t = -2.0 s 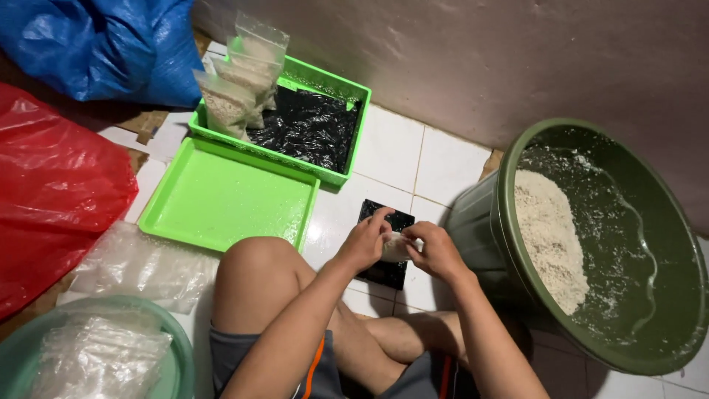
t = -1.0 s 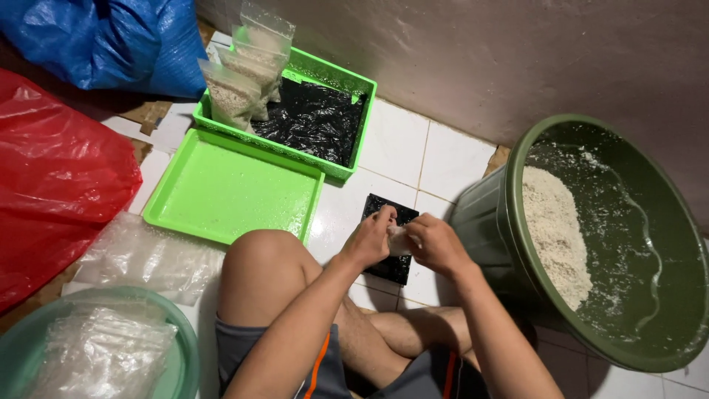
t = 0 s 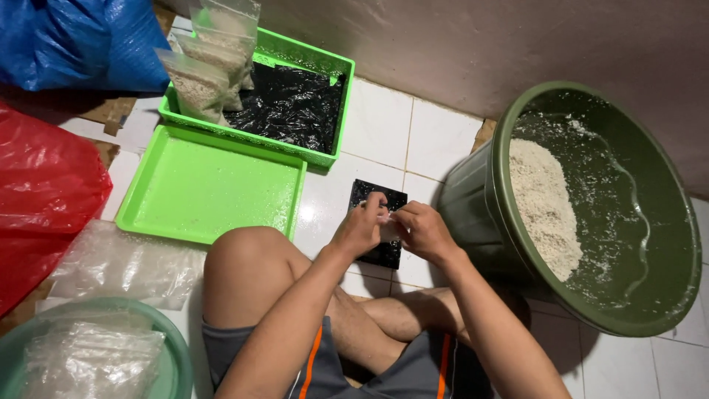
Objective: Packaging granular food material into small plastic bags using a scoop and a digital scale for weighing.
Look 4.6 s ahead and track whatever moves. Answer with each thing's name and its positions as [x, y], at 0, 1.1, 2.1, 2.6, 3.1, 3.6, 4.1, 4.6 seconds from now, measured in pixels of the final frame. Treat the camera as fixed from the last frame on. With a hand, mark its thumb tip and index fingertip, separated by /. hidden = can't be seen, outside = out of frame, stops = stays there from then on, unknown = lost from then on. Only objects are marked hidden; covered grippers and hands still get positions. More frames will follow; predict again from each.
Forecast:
small clear plastic bag of grains: [389, 227] [395, 227] [395, 228] [398, 224] [396, 224] [406, 237] [407, 236] [366, 65]
left hand: [375, 219]/[384, 202] [379, 221]/[387, 205] [379, 223]/[387, 204] [374, 217]/[379, 195] [369, 213]/[366, 197] [389, 224]/[400, 210] [397, 226]/[393, 225] [346, 57]/[349, 51]
right hand: [397, 225]/[397, 223] [425, 233]/[423, 228] [412, 229]/[408, 227] [421, 228]/[418, 205] [421, 226]/[427, 207] [429, 245]/[445, 216] [417, 249]/[423, 223] [408, 253]/[412, 224]

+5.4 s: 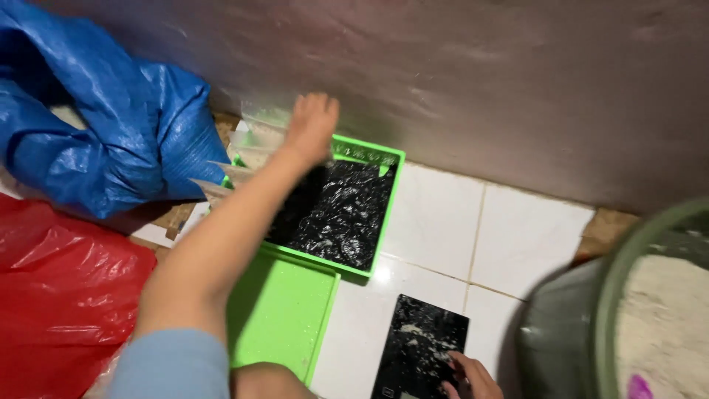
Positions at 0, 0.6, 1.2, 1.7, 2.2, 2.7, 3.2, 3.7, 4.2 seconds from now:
small clear plastic bag of grains: [317, 163] [292, 146] stops
left hand: [320, 139]/[329, 107] outside outside outside outside outside outside/[358, 357] outside outside
right hand: [448, 385]/[451, 356] outside outside unknown

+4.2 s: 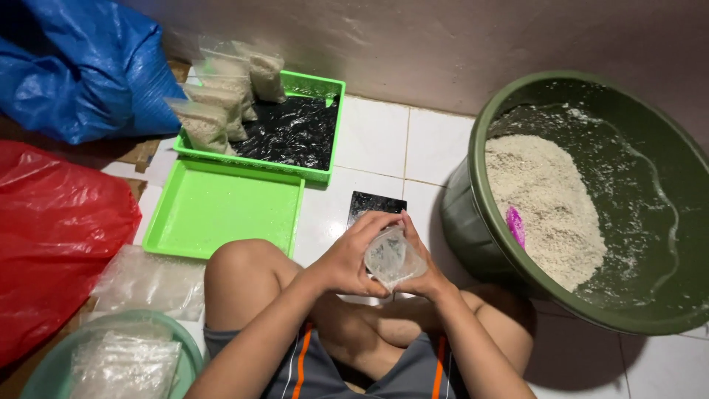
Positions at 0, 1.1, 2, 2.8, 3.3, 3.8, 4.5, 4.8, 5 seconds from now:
small clear zip plastic bag: [392, 257] [545, 183] [535, 180] [537, 179] [537, 181] [535, 178] [536, 179] stops
magenta plastic scoop: [515, 226] [514, 240] [521, 227] [586, 171] [569, 216] [525, 248] [599, 219] [605, 190] [568, 175]
left hand: [393, 303]/[400, 217] [536, 223]/[547, 146] [532, 217]/[534, 146] [530, 216]/[525, 153] [530, 218]/[528, 153] [529, 216]/[526, 149] [529, 219]/[524, 151] [529, 220]/[522, 141] [527, 216]/[520, 137]
right hand: [381, 292]/[406, 210] [529, 278]/[532, 274] [549, 235]/[553, 249] [605, 208]/[611, 217] [612, 235]/[616, 243] [549, 253]/[551, 262] [634, 243]/[628, 243] [642, 216]/[637, 216] [591, 209]/[602, 219]

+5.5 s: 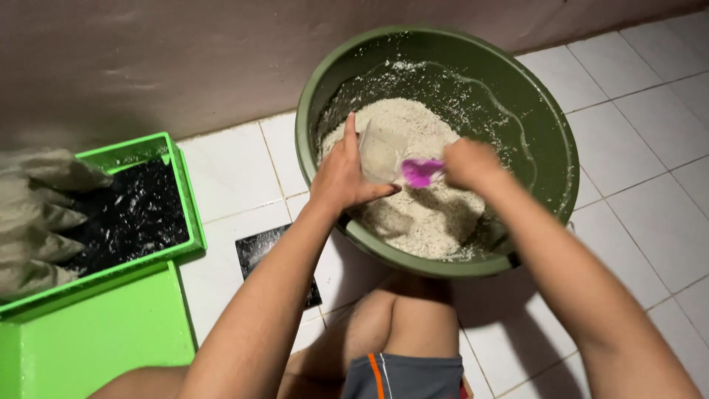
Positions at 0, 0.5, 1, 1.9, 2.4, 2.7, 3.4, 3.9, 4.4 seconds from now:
magenta plastic scoop: [422, 171] [410, 176] [428, 129] [415, 217] [452, 175] [459, 136] [449, 120] [399, 207] [447, 137]
right hand: [455, 169]/[459, 172] [435, 182]/[439, 186] [462, 155]/[461, 154] [438, 219]/[449, 219] [480, 185]/[479, 187] [496, 165]/[492, 159] [485, 148]/[494, 151] [420, 205]/[426, 208] [484, 162]/[488, 157]

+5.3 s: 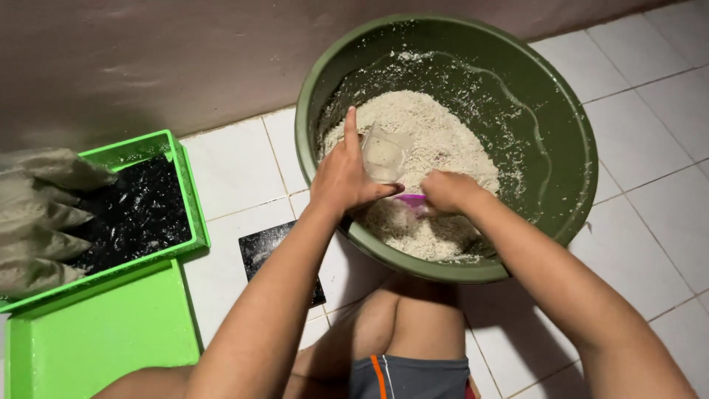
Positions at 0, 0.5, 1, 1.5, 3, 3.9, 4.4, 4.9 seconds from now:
magenta plastic scoop: [410, 202] [441, 169] [400, 140] [436, 160] [449, 159] [441, 136] [443, 126] [452, 234]
left hand: [390, 188]/[349, 104] [387, 187]/[347, 100] [390, 187]/[347, 103] [393, 185]/[347, 104] [389, 186]/[347, 104] [393, 186]/[344, 102] [388, 188]/[346, 105] [374, 193]/[363, 112]
right hand: [432, 201]/[438, 202] [473, 179]/[475, 181] [440, 169]/[446, 166] [460, 168]/[461, 170] [487, 162]/[490, 165] [491, 158]/[490, 146] [487, 155]/[498, 159] [402, 194]/[405, 189]

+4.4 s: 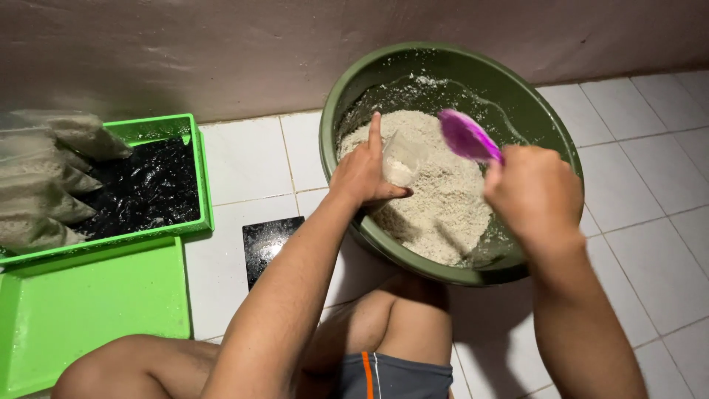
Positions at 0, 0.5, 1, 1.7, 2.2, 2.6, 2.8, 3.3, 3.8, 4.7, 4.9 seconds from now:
small clear zip plastic bag: [402, 161] [403, 170] [413, 158] [420, 163] [419, 162] [415, 170] [417, 174] [415, 172] [448, 134] [275, 259] [276, 258]
magenta plastic scoop: [469, 137] [436, 219] stops
left hand: [402, 194]/[376, 115] [387, 198]/[387, 124] [396, 156]/[390, 130] [401, 160]/[396, 134] [397, 158]/[405, 147] [397, 159]/[398, 153] [395, 167]/[398, 164] [387, 165]/[391, 165] [417, 138]/[417, 128] [252, 264]/[255, 260] [252, 264]/[255, 259]
right hand: [496, 173]/[505, 179] [414, 201]/[417, 198] [444, 168]/[439, 164] [452, 171]/[442, 167] [451, 162]/[451, 158] [448, 162]/[449, 160] [452, 167]/[445, 164] [444, 170]/[443, 167] [496, 134]/[493, 135] [304, 250]/[301, 251] [305, 253]/[301, 250]

